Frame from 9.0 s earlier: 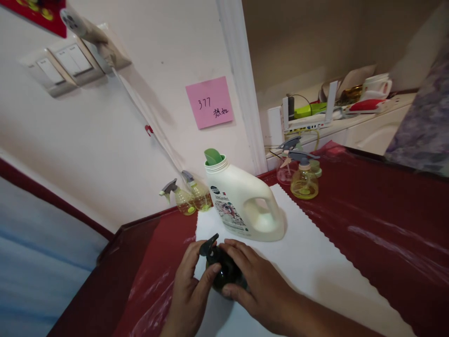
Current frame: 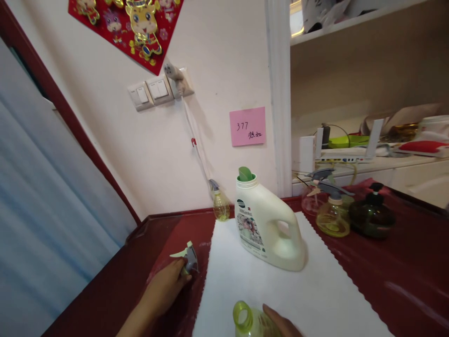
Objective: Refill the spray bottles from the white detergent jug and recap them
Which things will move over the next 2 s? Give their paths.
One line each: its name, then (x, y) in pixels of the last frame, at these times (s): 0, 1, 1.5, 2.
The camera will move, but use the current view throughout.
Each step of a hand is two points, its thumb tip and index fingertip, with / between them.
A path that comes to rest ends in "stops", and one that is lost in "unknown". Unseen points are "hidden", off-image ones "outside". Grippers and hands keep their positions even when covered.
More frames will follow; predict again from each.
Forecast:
left hand: (187, 275)/(186, 277) (228, 314)/(228, 271) (249, 319)/(234, 264) (240, 307)/(231, 261)

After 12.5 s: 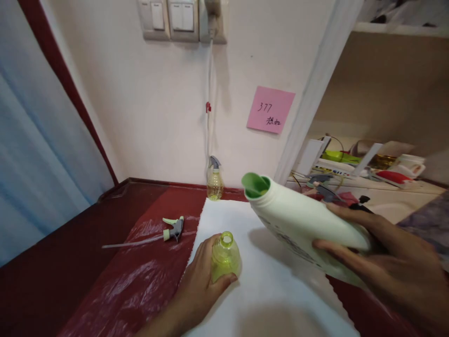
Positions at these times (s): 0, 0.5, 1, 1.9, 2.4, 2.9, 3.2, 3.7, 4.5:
grey and pale green spray head: (174, 228) (174, 228) (174, 228) (174, 228) (174, 228) (174, 228) (175, 228) (177, 187) (217, 208)
white detergent jug: (312, 229) (265, 205) (266, 205) (269, 208) stops
left hand: (228, 274)/(221, 238) (224, 268)/(216, 236) (221, 266)/(211, 234) unknown
right hand: (327, 243)/(328, 212) (284, 197)/(294, 189) (288, 211)/(301, 194) (224, 266)/(224, 232) (224, 265)/(226, 233) (224, 266)/(225, 233) (223, 268)/(224, 233) stops

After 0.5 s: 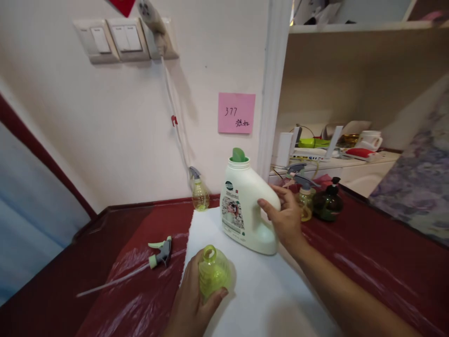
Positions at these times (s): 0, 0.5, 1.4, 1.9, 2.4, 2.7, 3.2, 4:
grey and pale green spray head: (162, 253) (162, 253) (162, 253) (162, 253) (162, 253) (162, 253) (147, 213) (194, 225)
right hand: (260, 198)/(270, 187) (264, 213)/(272, 193) (212, 285)/(210, 247) (213, 284)/(212, 248) (213, 285)/(211, 248) (212, 287)/(210, 248) stops

